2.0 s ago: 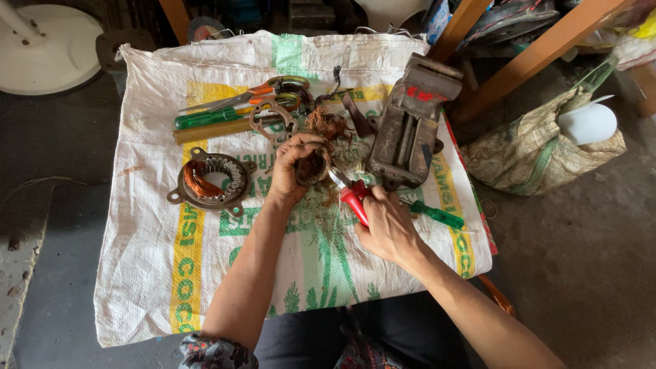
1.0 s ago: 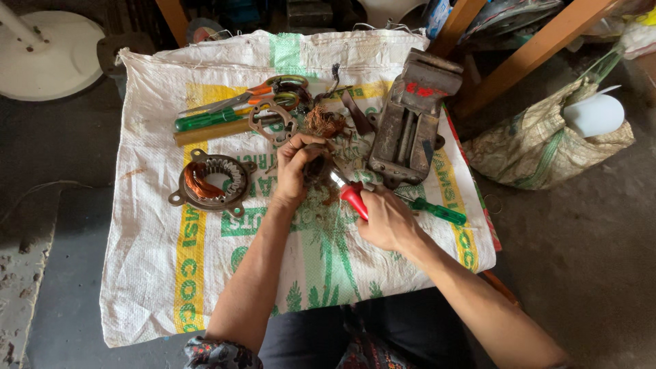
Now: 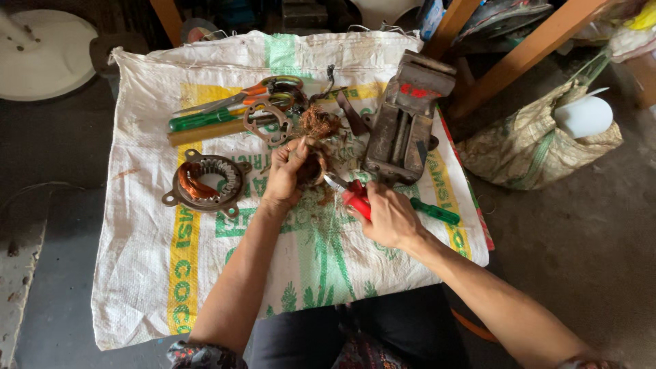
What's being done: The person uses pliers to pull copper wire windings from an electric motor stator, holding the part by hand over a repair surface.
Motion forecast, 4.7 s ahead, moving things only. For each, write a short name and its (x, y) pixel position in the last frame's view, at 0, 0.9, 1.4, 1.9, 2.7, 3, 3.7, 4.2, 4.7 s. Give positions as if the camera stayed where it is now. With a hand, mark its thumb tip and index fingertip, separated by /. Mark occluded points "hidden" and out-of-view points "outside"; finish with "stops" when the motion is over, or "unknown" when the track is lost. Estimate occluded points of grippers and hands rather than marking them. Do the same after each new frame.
red-handled cutting pliers: (356, 198) (366, 200) (351, 195) (374, 194) (379, 190) (378, 191) (377, 190) (372, 197) (363, 194)
small motor stator with copper windings: (309, 167) (312, 171) (310, 160) (309, 161) (307, 168) (308, 173) (327, 157) (317, 161) (320, 163)
left hand: (305, 144)/(315, 145) (304, 141)/(325, 151) (302, 132)/(314, 141) (288, 125)/(312, 136) (309, 157)/(302, 150) (304, 175)/(292, 150) (313, 173)/(315, 156) (319, 169)/(313, 149) (311, 172)/(316, 153)
right hand: (358, 210)/(370, 191) (360, 221)/(357, 200) (354, 214)/(369, 193) (372, 200)/(365, 183) (374, 198)/(372, 182) (372, 199)/(372, 182) (373, 199)/(369, 180) (373, 219)/(368, 183) (371, 207)/(365, 187)

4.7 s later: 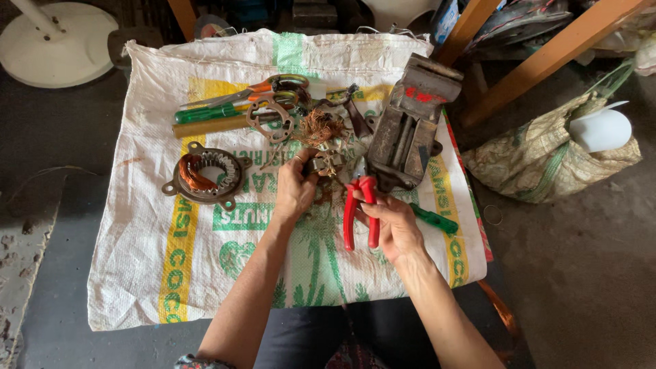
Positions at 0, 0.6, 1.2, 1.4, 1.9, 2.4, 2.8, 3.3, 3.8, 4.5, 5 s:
red-handled cutting pliers: (362, 198) (355, 196) (366, 187) (363, 187) (364, 188) (365, 187) (354, 187) (360, 174) (364, 168) (376, 172) (375, 166)
right hand: (369, 211)/(365, 191) (371, 222)/(370, 210) (391, 215)/(383, 204) (389, 215)/(381, 203) (395, 199)/(384, 192) (376, 209)/(380, 208) (365, 214)/(363, 208) (371, 192)/(367, 184) (378, 186)/(367, 178) (400, 184)/(398, 168) (403, 177)/(393, 160)

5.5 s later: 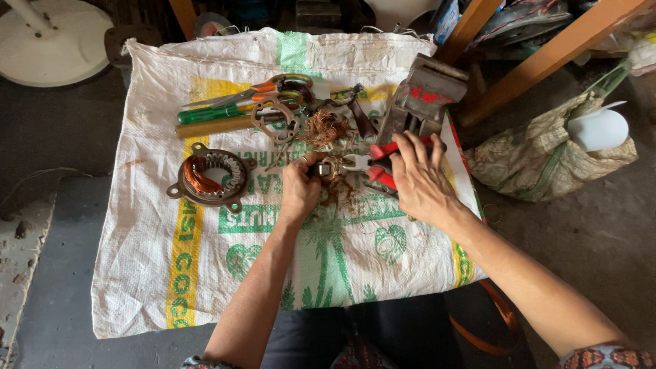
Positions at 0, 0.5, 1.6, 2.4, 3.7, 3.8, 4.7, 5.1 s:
red-handled cutting pliers: (382, 165) (380, 168) (377, 186) (374, 190) (371, 192) (369, 192) (364, 196) (371, 197)
left hand: (313, 177)/(328, 159) (312, 178)/(328, 157) (318, 180)/(333, 166) (347, 201)/(336, 157) (348, 203)/(328, 146) (347, 203)/(327, 144) (344, 201)/(324, 157) (346, 203)/(327, 151)
right hand: (409, 176)/(402, 162) (405, 185)/(397, 167) (396, 205)/(397, 196) (398, 210)/(397, 202) (401, 214)/(389, 181) (397, 212)/(391, 192) (380, 223)/(377, 206) (382, 222)/(371, 210)

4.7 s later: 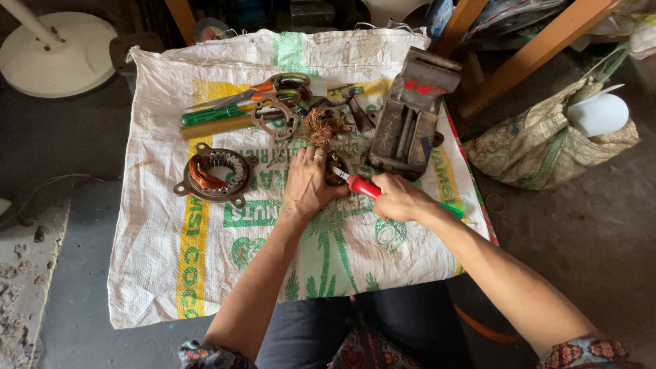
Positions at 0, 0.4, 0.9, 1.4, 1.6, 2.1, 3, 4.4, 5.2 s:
red-handled cutting pliers: (365, 187) (371, 187) (370, 179) (381, 180) (398, 169) (374, 194) (372, 186) (366, 190) (364, 187)
small motor stator with copper windings: (332, 170) (334, 169) (337, 169) (334, 164) (321, 157) (314, 154) stops
left hand: (346, 192)/(324, 150) (347, 194)/(326, 144) (356, 190)/(336, 147) (355, 174)/(343, 162) (330, 151)/(329, 155) (315, 136)/(316, 159) (317, 139)/(314, 162) (310, 137)/(315, 156) (322, 142)/(315, 150)
right hand: (381, 213)/(378, 196) (383, 211)/(372, 200) (387, 203)/(384, 195) (385, 205)/(388, 204) (410, 194)/(410, 194) (373, 215)/(377, 217) (386, 212)/(390, 204) (366, 208)/(368, 208) (355, 213)/(374, 204)

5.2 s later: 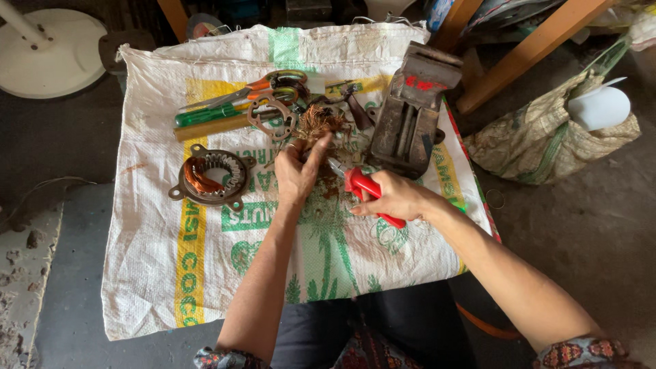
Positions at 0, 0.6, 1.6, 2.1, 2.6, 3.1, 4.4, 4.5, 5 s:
red-handled cutting pliers: (364, 187) (365, 181) (344, 188) (342, 184) (343, 185) (343, 188) (347, 195) stops
small motor stator with copper windings: (313, 158) (325, 156) (306, 148) (317, 150) (319, 156) (323, 161) (322, 165) (324, 165) (327, 167)
left hand: (320, 140)/(313, 149) (319, 132)/(327, 131) (288, 128)/(296, 118) (300, 130)/(310, 143) (301, 131)/(313, 123) (305, 134)/(316, 125) (306, 140)/(316, 132) (306, 140)/(316, 131) (307, 140)/(316, 140)
right hand: (356, 213)/(374, 204) (356, 200)/(385, 206) (339, 209)/(354, 204) (336, 205)/(355, 207) (335, 204)/(353, 200) (336, 204)/(347, 191) (342, 213)/(366, 211) (337, 206)/(349, 201) (323, 212)/(343, 199)

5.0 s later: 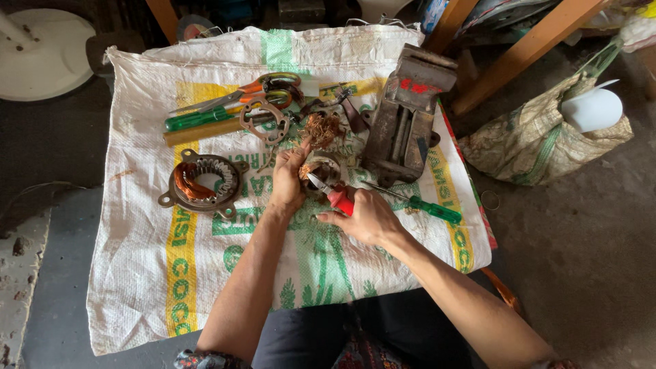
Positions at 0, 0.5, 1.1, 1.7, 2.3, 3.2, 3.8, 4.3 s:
red-handled cutting pliers: (339, 199) (343, 194) (351, 196) (355, 207) (367, 196) (355, 192) (350, 198) (363, 197)
small motor stator with copper windings: (321, 172) (314, 170) (323, 174) (336, 180) (303, 162) (305, 165) stops
left hand: (300, 145)/(309, 145) (298, 132)/(304, 151) (287, 139)/(294, 130) (361, 193)/(344, 167) (287, 136)/(294, 138) (290, 144)/(298, 137) (299, 139)/(306, 155) (305, 145)/(313, 148)
right hand: (317, 219)/(336, 204) (337, 211)/(348, 192) (372, 208)/(367, 194) (377, 206)/(363, 194) (376, 223)/(385, 216) (367, 223)/(370, 209) (356, 227)/(363, 208) (382, 216)/(381, 209)

